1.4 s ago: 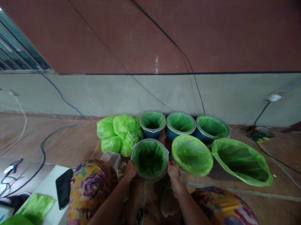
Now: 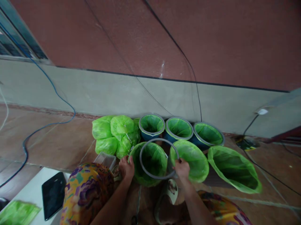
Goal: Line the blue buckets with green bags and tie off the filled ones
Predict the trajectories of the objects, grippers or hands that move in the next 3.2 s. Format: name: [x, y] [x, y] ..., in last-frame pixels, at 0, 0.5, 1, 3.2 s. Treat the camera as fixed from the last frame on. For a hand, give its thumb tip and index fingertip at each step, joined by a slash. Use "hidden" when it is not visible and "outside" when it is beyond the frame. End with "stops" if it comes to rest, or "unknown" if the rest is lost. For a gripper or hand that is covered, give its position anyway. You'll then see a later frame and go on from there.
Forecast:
left hand: [131, 158]/[128, 158] [130, 164]/[128, 167] [131, 164]/[129, 169] [174, 146]/[173, 144]

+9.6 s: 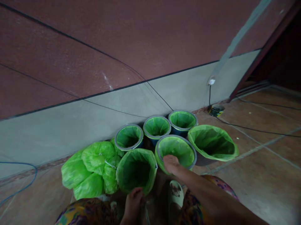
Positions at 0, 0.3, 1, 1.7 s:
grey plastic bucket rim ring: [176, 154] [169, 144] [137, 168] [138, 169]
left hand: [144, 191]/[143, 191] [136, 168]/[137, 169] [117, 167]/[117, 170] [119, 170]/[121, 169]
right hand: [166, 165]/[164, 166] [166, 158]/[162, 159] [153, 156]/[156, 153] [153, 158]/[154, 160]

